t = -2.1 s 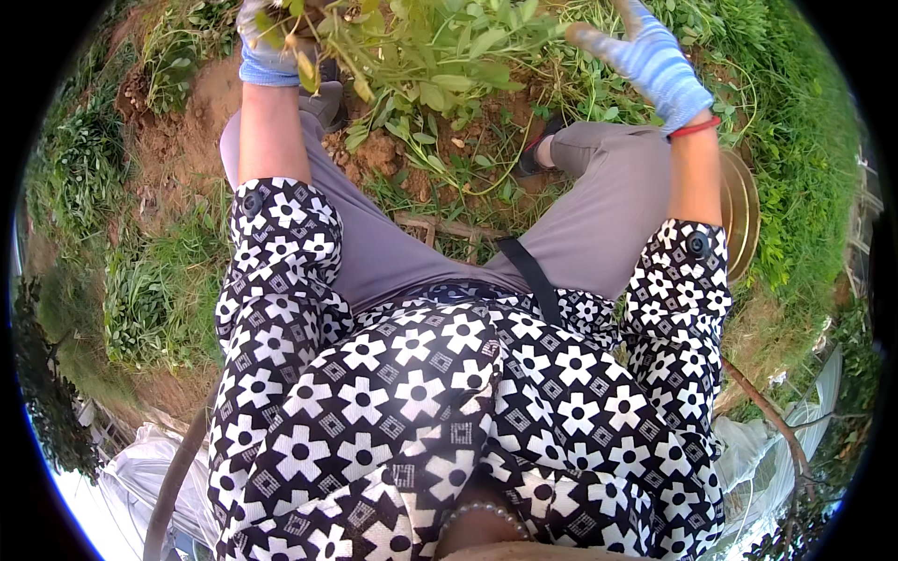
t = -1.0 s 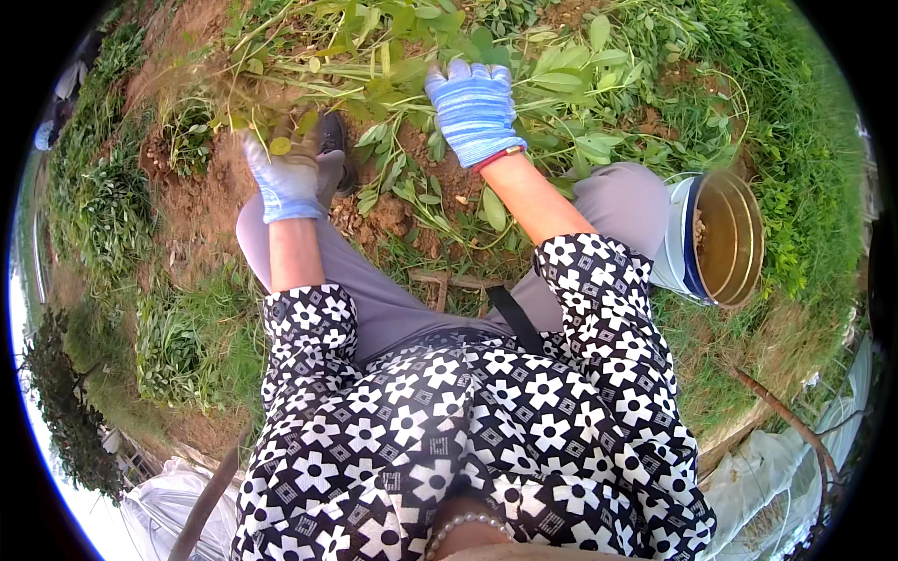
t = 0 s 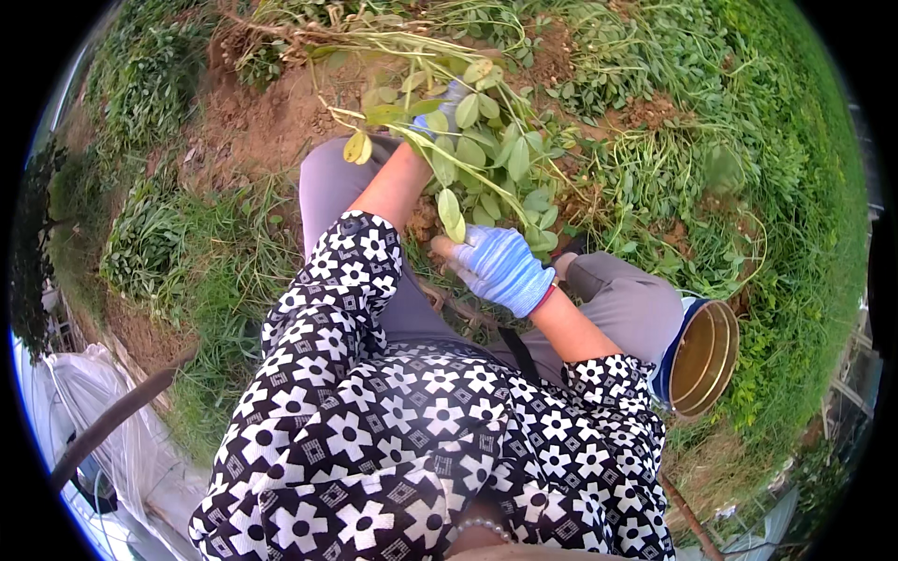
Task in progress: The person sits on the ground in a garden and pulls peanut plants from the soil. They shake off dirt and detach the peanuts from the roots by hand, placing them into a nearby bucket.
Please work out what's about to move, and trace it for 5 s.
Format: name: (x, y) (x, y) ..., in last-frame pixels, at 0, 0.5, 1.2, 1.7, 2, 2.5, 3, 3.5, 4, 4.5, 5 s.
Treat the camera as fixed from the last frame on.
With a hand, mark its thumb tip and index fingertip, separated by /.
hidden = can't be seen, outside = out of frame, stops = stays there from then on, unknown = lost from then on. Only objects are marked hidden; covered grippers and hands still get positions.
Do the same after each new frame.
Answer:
leafy peanut plant with bare roots: (449, 112) (396, 60) hidden hidden hidden hidden hidden hidden hidden hidden hidden
leafy peanut plant with pods: hidden hidden (579, 186) (579, 186) (579, 186) (577, 192) (575, 224) (575, 233) (537, 182) (515, 195) (517, 194)
left hand: (439, 77)/(460, 75) (394, 64)/(417, 58) (217, 249)/(225, 243) (447, 24)/(457, 16) (498, 73)/(503, 72) (510, 66)/(514, 64) (496, 62)/(498, 59) (491, 59)/(488, 59) (470, 23)/(466, 22) (434, 18)/(442, 17) (416, 17)/(426, 15)
right hand: (456, 262)/(439, 245) (546, 236)/(542, 226) (503, 237)/(505, 228) (507, 266)/(509, 262) (599, 222)/(604, 226) (564, 200)/(612, 204) (589, 238)/(625, 217) (596, 230)/(609, 226) (536, 176)/(560, 165) (518, 185)/(530, 182) (536, 175)/(544, 177)

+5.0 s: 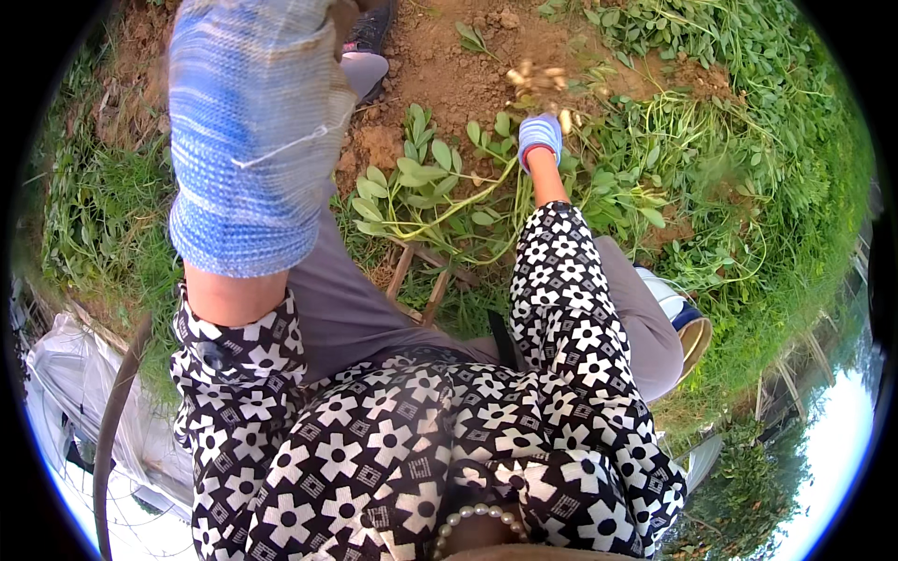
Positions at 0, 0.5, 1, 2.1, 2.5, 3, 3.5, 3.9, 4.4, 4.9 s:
leafy peanut plant with pods: (522, 157) (536, 140) (574, 263) (539, 297) (503, 173) (506, 164) (501, 175) (509, 206) (404, 146) (469, 281)
left hand: outside outside (610, 206)/(549, 139) (602, 122)/(599, 142) outside outside (464, 21)/(414, 12) (536, 40)/(495, 39) outside (539, 126)/(552, 108)
right hand: (544, 110)/(553, 112) (538, 87)/(548, 86) (535, 119)/(576, 84) (509, 181)/(560, 136) (534, 159)/(555, 119) (537, 149)/(561, 107) (533, 143)/(559, 99) (498, 156)/(596, 109) (336, 211)/(456, 157) (529, 181)/(587, 149)

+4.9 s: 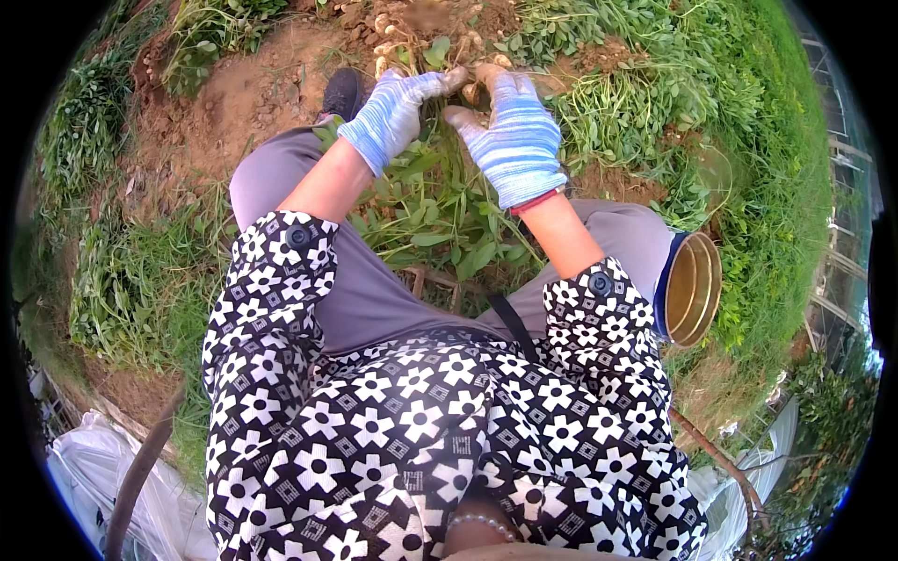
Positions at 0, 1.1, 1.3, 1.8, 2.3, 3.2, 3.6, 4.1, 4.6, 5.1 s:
leafy peanut plant with pods: (435, 133) (463, 118) (472, 118) (456, 111) (471, 125) (492, 129) (481, 132) (480, 126) (472, 124) (474, 133)
left hand: (453, 77)/(460, 72) (485, 74)/(484, 78) (496, 75)/(495, 78) (465, 68)/(473, 60) (485, 76)/(479, 72) (498, 92)/(503, 74) (493, 91)/(489, 75) (491, 86)/(490, 61) (475, 86)/(476, 63) (447, 78)/(482, 76)
right hand: (460, 106)/(479, 73) (476, 114)/(488, 104) (477, 114)/(490, 106) (490, 148)/(477, 124) (507, 107)/(523, 104) (552, 99)/(547, 93) (549, 104)/(542, 107) (590, 100)/(586, 102) (720, 124)/(709, 127) (526, 122)/(523, 101)

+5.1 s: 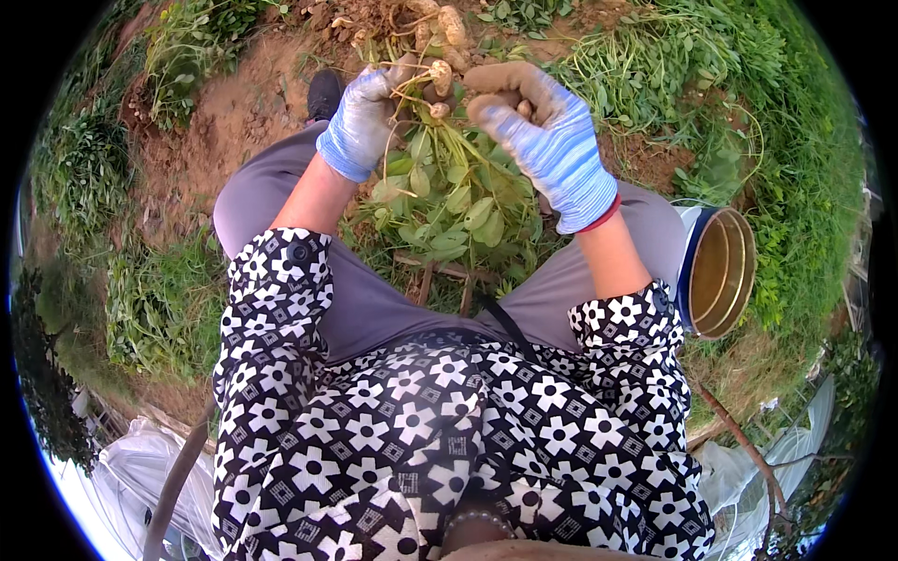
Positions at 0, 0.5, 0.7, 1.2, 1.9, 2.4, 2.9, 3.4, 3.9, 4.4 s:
leafy peanut plant with pods: (432, 129) (417, 123) (413, 123) (421, 121) (434, 131) (419, 130) (415, 111) (405, 126) (426, 142) (411, 152)
left hand: (386, 75)/(432, 62) (393, 44)/(419, 45) (378, 38)/(424, 42) (401, 38)/(401, 73) (419, 45)/(445, 62) (407, 46)/(435, 54) (397, 41)/(411, 66) (375, 27)/(413, 49) (407, 55)/(432, 92) (363, 61)/(399, 107)
right hand: (472, 111)/(471, 85) (444, 137)/(459, 131) (431, 181)/(441, 182) (402, 257)/(405, 268) (454, 84)/(454, 73) (420, 118)/(432, 107) (405, 158)/(415, 145) (528, 85)/(501, 88) (451, 91)/(472, 85) (475, 128)/(473, 146)

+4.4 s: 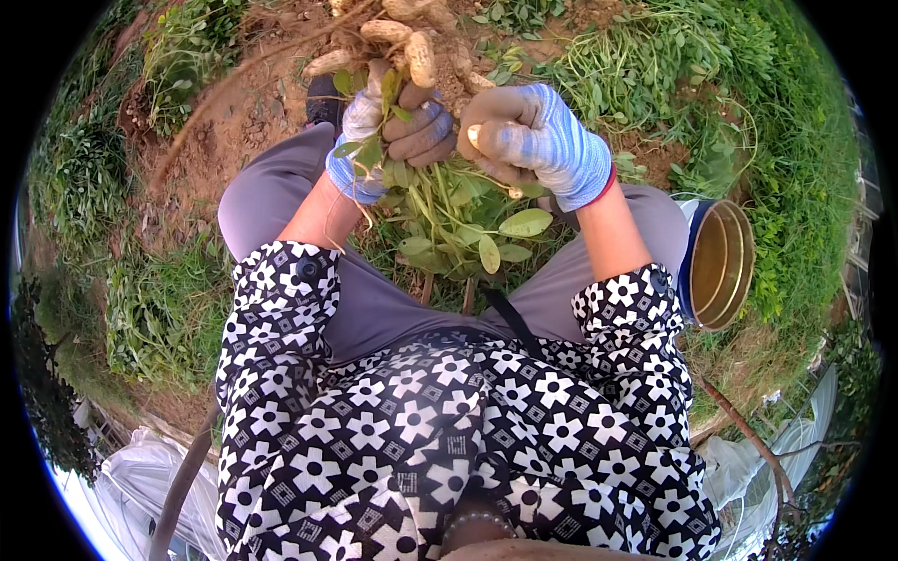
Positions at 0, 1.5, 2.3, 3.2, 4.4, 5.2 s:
leafy peanut plant with pods: (418, 151) (390, 136) (429, 146) (436, 150) (432, 162) (446, 148)
left hand: (368, 60)/(406, 106) (325, 48)/(342, 82) (407, 51)/(418, 92) (434, 62)/(439, 104) (425, 94)/(458, 128) (448, 92)/(475, 117)
right hand: (484, 126)/(480, 144) (498, 95)/(477, 81) (480, 94)/(478, 82) (709, 160)/(719, 143) (660, 62)/(612, 52) (470, 104)/(483, 103)

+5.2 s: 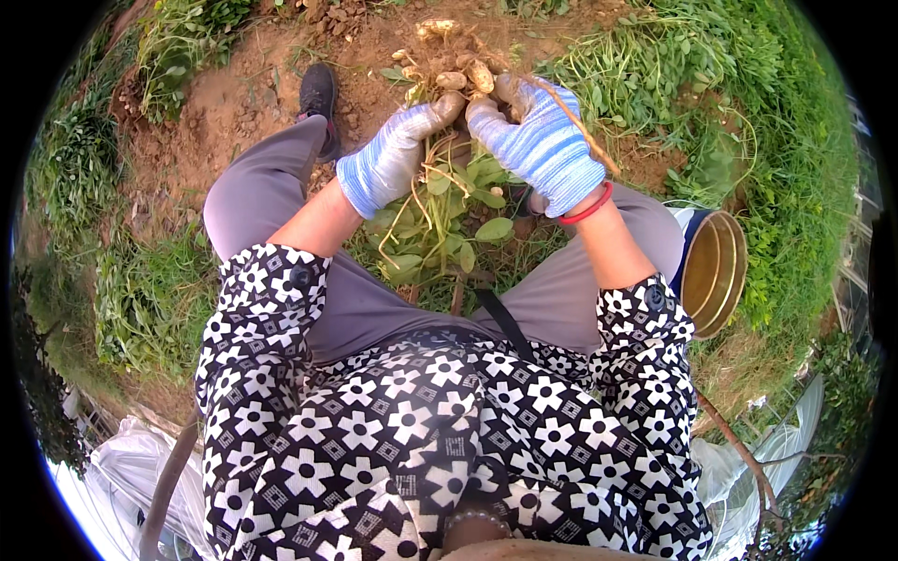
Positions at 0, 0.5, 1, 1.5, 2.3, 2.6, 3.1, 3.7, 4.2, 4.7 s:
leafy peanut plant with pods: (442, 151) (434, 154) (446, 146) (433, 153) (437, 166) (430, 169) (425, 162) (431, 155) (436, 172) (424, 167)
left hand: (447, 93)/(473, 120) (438, 91)/(461, 119) (460, 96)/(471, 119) (447, 108)/(459, 124) (431, 109)/(453, 143) (415, 118)/(439, 143) (407, 106)/(430, 135) (437, 118)/(453, 118) (411, 151)/(435, 150) (400, 133)/(431, 105)
right hand: (469, 107)/(483, 106) (557, 96)/(518, 117) (484, 83)/(504, 69) (551, 104)/(532, 110) (495, 93)/(500, 77) (542, 127)/(529, 132) (543, 92)/(514, 92) (474, 100)/(477, 105) (533, 153)/(515, 152) (537, 127)/(496, 145)

